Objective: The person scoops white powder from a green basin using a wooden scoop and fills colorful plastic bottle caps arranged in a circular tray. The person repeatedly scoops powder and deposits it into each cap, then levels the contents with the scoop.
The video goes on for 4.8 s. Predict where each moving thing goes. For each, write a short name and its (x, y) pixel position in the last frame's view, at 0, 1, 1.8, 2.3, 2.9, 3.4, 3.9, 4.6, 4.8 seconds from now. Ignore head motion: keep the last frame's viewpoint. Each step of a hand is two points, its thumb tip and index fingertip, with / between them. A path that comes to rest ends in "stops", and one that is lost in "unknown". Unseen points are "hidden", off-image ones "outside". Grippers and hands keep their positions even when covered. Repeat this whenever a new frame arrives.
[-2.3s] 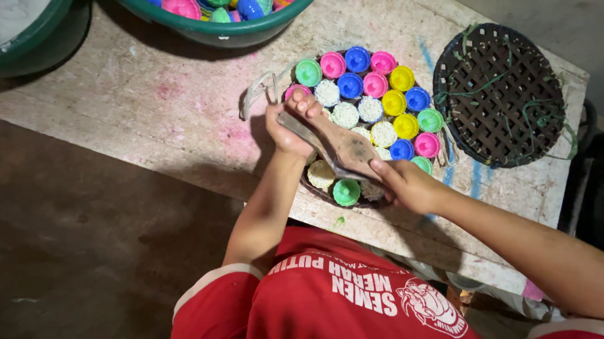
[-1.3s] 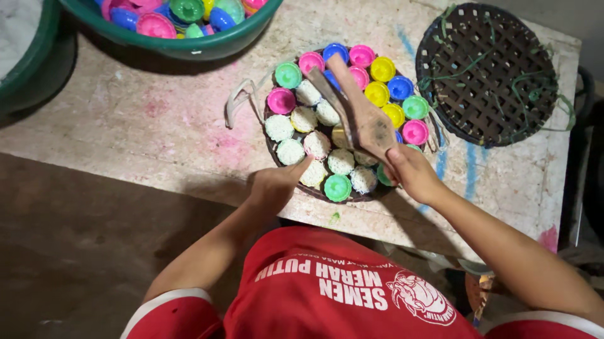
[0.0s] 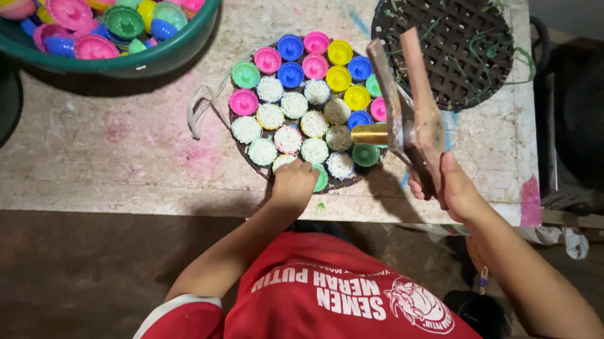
wooden dough press with brass cylinder: (415, 130) (337, 156) (326, 156) (337, 146) (368, 122) (300, 195) (99, 323) outside outside
left hand: (310, 180)/(311, 179) (253, 117)/(276, 128) (245, 108)/(268, 124) (268, 116)/(291, 124) (296, 177)/(298, 174) (293, 200)/(310, 178) (90, 322)/(121, 296) outside outside
right hand: (453, 150)/(407, 167) (364, 160)/(380, 184) (353, 160)/(359, 176) (363, 151)/(371, 168) (402, 144)/(384, 163) (345, 229)/(355, 194) outside/(133, 313) unknown

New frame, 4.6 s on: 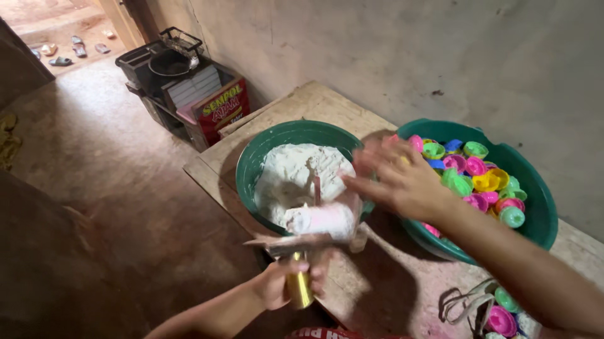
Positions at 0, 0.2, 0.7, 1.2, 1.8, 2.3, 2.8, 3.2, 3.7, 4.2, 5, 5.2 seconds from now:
wooden dough press with brass cylinder: (307, 240) (253, 175) (242, 163) (243, 165) (304, 182) (282, 175) (294, 183) (294, 184) (280, 185) (279, 178) (295, 185) (291, 191)
thin wooden stick: (317, 188) (317, 188) (302, 167) (299, 202) (406, 165) (403, 180) (384, 182) (380, 176) (392, 181) (403, 182) (390, 172) (384, 169)
left hand: (305, 269)/(324, 263) (267, 188)/(268, 184) (258, 174)/(252, 170) (259, 169)/(245, 159) (307, 184)/(304, 160) (303, 195)/(294, 174) (303, 196)/(292, 174) (308, 190)/(298, 163) (301, 201)/(298, 174) (300, 196)/(289, 162) (304, 195)/(295, 167) (305, 197)/(300, 174)
right hand: (369, 186)/(351, 174) (310, 178)/(308, 164) (323, 177)/(305, 167) (314, 212)/(297, 205) (372, 172)/(360, 170) (382, 187)/(380, 183) (357, 190)/(355, 188) (352, 187)/(347, 184) (366, 196)/(359, 188) (375, 193)/(369, 186) (360, 186)/(352, 179) (350, 178)/(346, 178)

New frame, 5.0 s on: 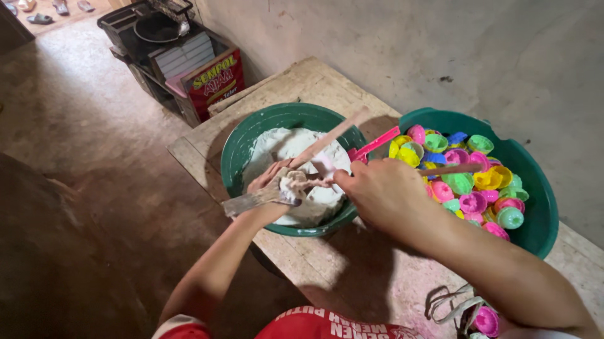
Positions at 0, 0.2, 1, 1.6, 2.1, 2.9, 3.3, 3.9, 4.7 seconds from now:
wooden dough press with brass cylinder: (288, 183) (284, 190) (277, 162) (279, 148) (333, 185) outside outside outside outside
thin wooden stick: (392, 175) (386, 171) (317, 153) (319, 183) (361, 212) (515, 318) hidden hidden hidden
left hand: (298, 194)/(289, 163) (299, 196)/(294, 171) (289, 168)/(274, 144) (283, 157)/(270, 130) (332, 207)/(341, 206) outside outside outside outside
right hand: (359, 192)/(350, 183) (348, 182)/(344, 181) (346, 179)/(337, 162) (328, 193)/(322, 175) (392, 164)/(377, 130) outside outside outside outside

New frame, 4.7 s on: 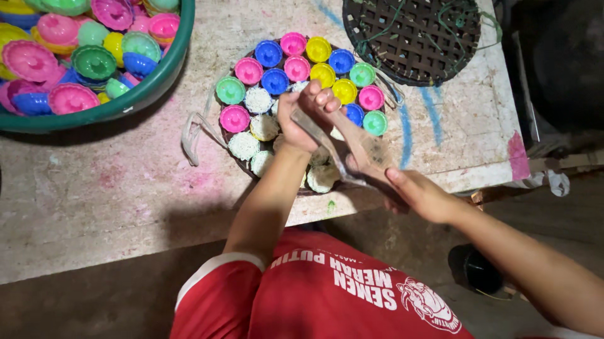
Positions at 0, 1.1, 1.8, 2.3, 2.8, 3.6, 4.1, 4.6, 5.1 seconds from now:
wooden dough press with brass cylinder: (361, 155) (413, 151) (431, 164) (429, 159) (419, 155) (437, 128) (450, 87) (419, 121) (312, 168)
round woven tray of colorful molds: (302, 113) (302, 113) (302, 113) (298, 114) (303, 121) (305, 122) (302, 137) (295, 121) (284, 123)
left hand: (292, 92)/(311, 93) (304, 180)/(310, 165) (307, 180)/(310, 161) (264, 181)/(231, 163) (271, 185)/(224, 166) (268, 186)/(230, 158) (237, 169)/(207, 130) (210, 81)/(214, 42) (203, 138)/(244, 119)
right hand: (392, 171)/(385, 202) (441, 188)/(395, 170) (456, 203)/(408, 184) (452, 199)/(413, 174) (441, 193)/(400, 177) (420, 163)/(414, 144) (420, 127)/(429, 106) (401, 164)/(408, 134) (348, 164)/(329, 180)

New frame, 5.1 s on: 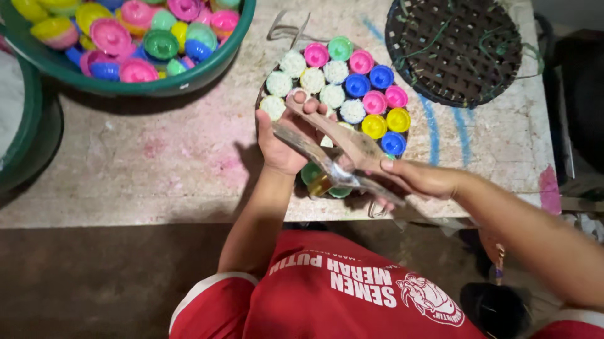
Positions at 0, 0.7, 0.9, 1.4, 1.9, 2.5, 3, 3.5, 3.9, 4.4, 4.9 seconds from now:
wooden dough press with brass cylinder: (349, 160) (320, 156) (320, 158) (315, 157) (319, 153) (324, 150) (330, 139) (388, 140) (407, 147) (352, 142) (346, 136)
left hand: (257, 114)/(297, 103) (247, 125)/(257, 121) (255, 124)/(262, 122) (243, 123)/(254, 122) (247, 115)/(261, 115) (253, 107)/(267, 109) (295, 140)/(303, 133) (304, 193)/(293, 186) (302, 184)/(296, 185) (297, 88)/(309, 91) (292, 92)/(297, 106)
right hand: (384, 163)/(359, 178) (348, 157)/(363, 188) (345, 160)/(362, 189) (337, 165)/(351, 186) (340, 162)/(356, 188) (349, 156)/(365, 184) (358, 152)/(365, 174) (409, 169)/(377, 168) (424, 179)/(390, 172) (380, 149)/(388, 177) (366, 151)/(385, 162)

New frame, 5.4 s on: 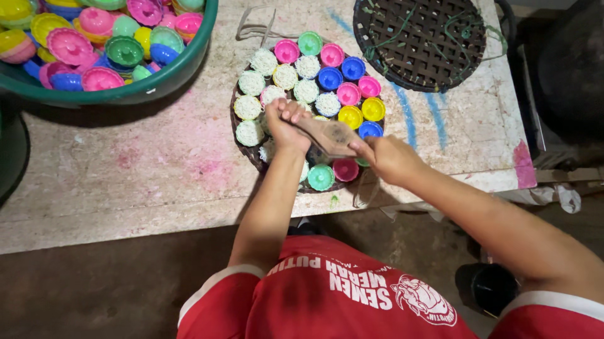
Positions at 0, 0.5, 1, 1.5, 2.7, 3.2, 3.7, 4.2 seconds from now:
wooden dough press with brass cylinder: (332, 137) (345, 127) (384, 125) (395, 151) outside outside outside outside
left hand: (274, 98)/(279, 110) (299, 120)/(310, 132) (314, 161)/(318, 150) (398, 193)/(405, 151) outside/(24, 330) (15, 305)/(42, 294) outside outside
right hand: (352, 145)/(365, 155) (367, 138)/(373, 156) (405, 148)/(386, 171) (416, 172)/(396, 208) outside/(151, 334) outside outside outside

